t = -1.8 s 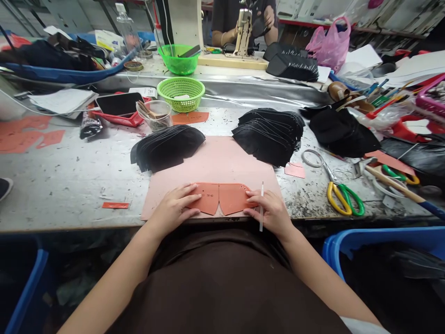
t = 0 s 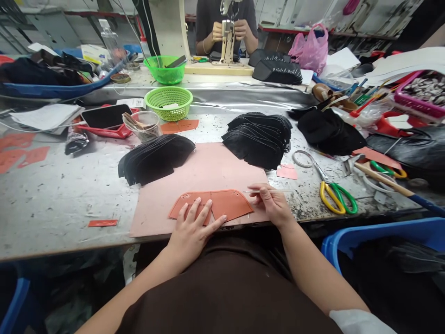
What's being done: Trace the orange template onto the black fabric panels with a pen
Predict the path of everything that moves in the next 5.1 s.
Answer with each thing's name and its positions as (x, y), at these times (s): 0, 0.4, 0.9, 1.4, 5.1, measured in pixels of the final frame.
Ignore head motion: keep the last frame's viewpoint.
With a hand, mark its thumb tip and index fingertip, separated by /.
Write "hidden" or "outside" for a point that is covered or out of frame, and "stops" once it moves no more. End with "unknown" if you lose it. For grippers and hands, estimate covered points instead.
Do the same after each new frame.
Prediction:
orange template: (211, 203) (211, 204) (213, 206) (209, 210) (218, 186)
white pen: (262, 190) (249, 186) (246, 178) hidden (245, 193)
right hand: (258, 188)/(248, 190) (240, 186)/(238, 193) (230, 180)/(228, 188) (182, 192)/(183, 197) (237, 188)/(234, 187)

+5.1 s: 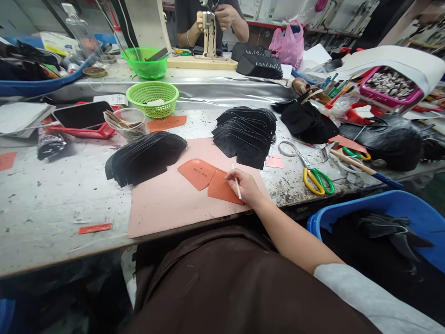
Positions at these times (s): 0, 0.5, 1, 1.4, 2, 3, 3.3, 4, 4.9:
orange template: (211, 180) (211, 181) (209, 187) (219, 174) (209, 195) (204, 206) (205, 206) stops
white pen: (237, 185) (237, 184) (233, 186) (246, 177) (235, 181) (239, 203) (239, 203) (238, 202) (234, 175)
black fabric panel: hidden hidden (151, 156) (150, 155) (191, 209) hidden hidden hidden hidden
right hand: (230, 181)/(227, 180) (230, 180)/(227, 180) (228, 184)/(224, 185) (237, 174)/(236, 174) (221, 184)/(224, 181) (226, 208)/(226, 202) (226, 208)/(227, 202) (225, 208)/(225, 201) (224, 178)/(226, 185)

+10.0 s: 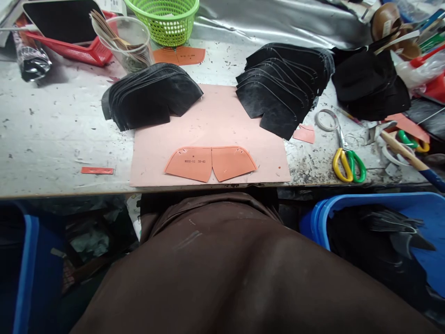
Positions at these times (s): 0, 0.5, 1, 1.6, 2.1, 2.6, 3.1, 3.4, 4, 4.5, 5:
orange template: (211, 162) (211, 162) (211, 162) (206, 165) (206, 167) (204, 169) (262, 107) (263, 122) (217, 148) (203, 165) (203, 165)
white pen: hidden hidden (299, 147) (260, 160) (247, 167) (246, 157) (295, 128) (303, 142) (267, 148) (246, 171) (245, 170)
black fabric panel: hidden hidden hidden hidden hidden hidden (146, 98) (144, 97) (202, 165) hidden hidden

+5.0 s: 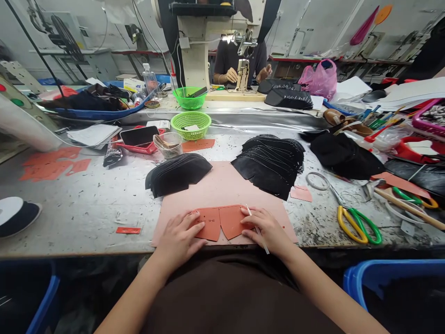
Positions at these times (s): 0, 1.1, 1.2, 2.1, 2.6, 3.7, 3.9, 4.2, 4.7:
orange template: (220, 222) (220, 219) (220, 218) (210, 222) (212, 227) (270, 173) (274, 169) (229, 211) (221, 215)
white pen: (257, 229) (260, 205) (257, 203) hidden hidden (287, 174) (294, 180) (256, 200) (257, 220)
black fabric panel: hidden hidden hidden hidden hidden (181, 172) (189, 177) (220, 226) hidden
left hand: (206, 238)/(205, 225) (230, 255)/(234, 233) (229, 254)/(234, 233) (230, 261)/(234, 236) (230, 264)/(237, 238) (171, 188)/(177, 183) (181, 195)/(187, 195) (205, 233)/(212, 225) (203, 231)/(208, 220)
right hand: (244, 230)/(242, 225) (255, 202)/(253, 209) (249, 203)/(248, 209) (213, 206)/(212, 212) (196, 212)/(196, 217) (277, 176)/(280, 176) (284, 174)/(283, 174) (241, 202)/(244, 198) (248, 225)/(244, 216)

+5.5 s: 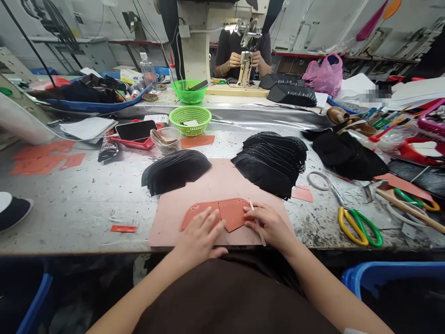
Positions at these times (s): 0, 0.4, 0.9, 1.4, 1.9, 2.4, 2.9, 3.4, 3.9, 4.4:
orange template: (219, 214) (218, 213) (219, 213) (214, 218) (220, 217) (219, 218) (268, 165) (234, 185) (253, 182) (258, 171)
white pen: (257, 223) (271, 200) (257, 189) (251, 195) (245, 200) (240, 205) (289, 170) (264, 183) (285, 189) (291, 185)
black fabric panel: hidden hidden hidden hidden hidden hidden (260, 175) (264, 161) (264, 161) hidden
black fabric panel: hidden hidden hidden hidden hidden (175, 173) (177, 168) (213, 209) (220, 206) (205, 187)
left hand: (224, 248)/(221, 223) (232, 255)/(230, 227) (232, 254)/(230, 226) (232, 259)/(231, 227) (232, 261)/(232, 229) (193, 208)/(197, 195) (167, 185)/(174, 183) (193, 217)/(197, 223) (195, 209)/(207, 197) (189, 212)/(189, 190)
right hand: (246, 221)/(244, 220) (259, 198)/(251, 200) (245, 191)/(245, 198) (207, 198)/(206, 204) (191, 206)/(191, 211) (234, 218)/(235, 210) (281, 168)/(281, 170) (253, 181)/(254, 181) (271, 183)/(273, 186) (276, 177)/(279, 179)

